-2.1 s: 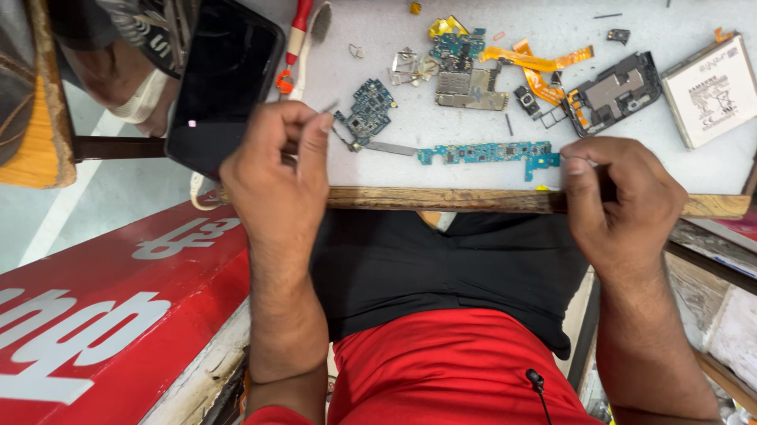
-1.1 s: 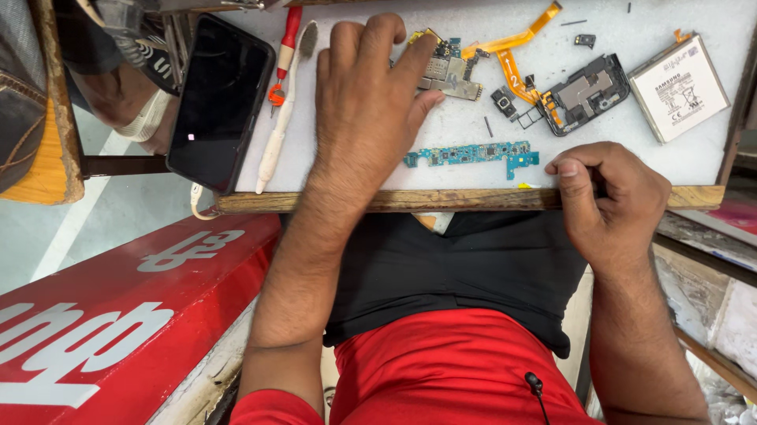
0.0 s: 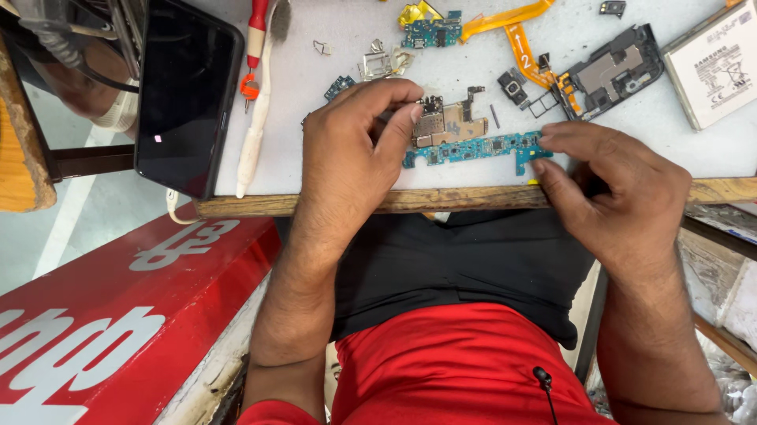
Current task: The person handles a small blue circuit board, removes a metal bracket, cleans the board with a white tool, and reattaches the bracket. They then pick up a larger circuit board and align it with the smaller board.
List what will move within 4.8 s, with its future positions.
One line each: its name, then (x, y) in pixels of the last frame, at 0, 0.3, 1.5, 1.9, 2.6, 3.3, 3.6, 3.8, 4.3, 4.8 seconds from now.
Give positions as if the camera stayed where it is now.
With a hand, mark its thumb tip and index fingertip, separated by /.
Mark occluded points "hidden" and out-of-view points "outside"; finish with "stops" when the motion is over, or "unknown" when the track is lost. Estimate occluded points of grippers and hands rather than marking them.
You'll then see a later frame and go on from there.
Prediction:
long narrow blue circuit board: (478, 148) (473, 158) (486, 164) (485, 168) (478, 168) (473, 157) (478, 156) (480, 155) (491, 158) (492, 160)
dark and gold circuit board with metal shields: (450, 120) (450, 121) (438, 119) (479, 118) (484, 119) (482, 124) (480, 125) (455, 126) (438, 125) (438, 125)
left hand: (416, 111)/(416, 92) (412, 125)/(409, 87) (419, 129)/(441, 75) (461, 131)/(506, 62) (472, 117)/(493, 81) (475, 93)/(491, 72) (482, 89)/(500, 69) (451, 88)/(480, 67) (430, 106)/(462, 79) (434, 105)/(467, 84)
right hand: (541, 156)/(556, 144) (545, 164)/(557, 150) (547, 175)/(555, 162) (541, 180)/(551, 168) (527, 181)/(538, 162) (534, 163)/(551, 161) (544, 161)/(561, 163) (551, 159)/(564, 160) (558, 163)/(568, 167) (560, 167)/(567, 169)

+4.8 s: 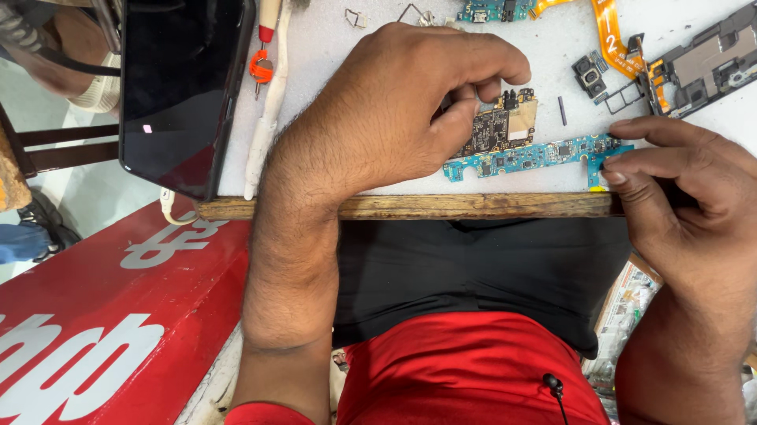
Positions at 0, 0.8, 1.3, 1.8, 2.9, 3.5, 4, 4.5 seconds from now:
long narrow blue circuit board: (532, 156) (531, 146) (524, 147) (520, 153) (535, 150) (534, 152) (534, 152) (544, 142)
wide dark blue circuit board: (365, 79) (365, 79) (388, 111) (467, 103) (507, 126) (452, 163) (462, 156) (464, 168)
left hand: (473, 91)/(515, 67) (327, 76)/(321, 42) (359, 139)/(339, 116) (425, 113)/(427, 83) (471, 129)/(478, 104) (415, 161)/(426, 141) (429, 151)/(435, 131) (428, 142)/(443, 123)
right hand: (608, 165)/(617, 168) (611, 151)/(614, 151) (609, 156)/(608, 156) (602, 155)/(606, 160) (600, 148)/(604, 159) (603, 152)/(606, 161) (603, 154)/(610, 164) (576, 175)/(592, 133)

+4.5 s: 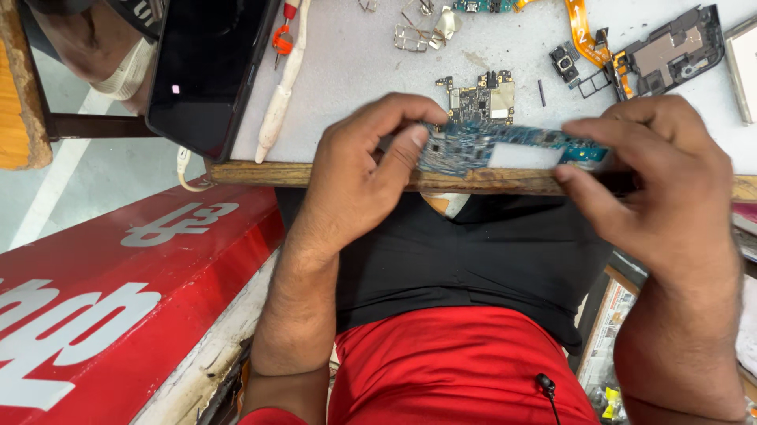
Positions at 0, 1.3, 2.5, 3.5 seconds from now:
long narrow blue circuit board: (530, 137) (548, 126) (546, 138) (544, 136)
wide dark blue circuit board: (457, 150) (502, 126) (504, 116) (503, 114)
left hand: (425, 129)/(440, 113) (484, 160)/(483, 90) (488, 148)/(479, 57) (482, 142)/(473, 49)
right hand: (558, 168)/(572, 129) (542, 160)/(523, 138) (545, 173)/(531, 136) (545, 171)/(529, 132)

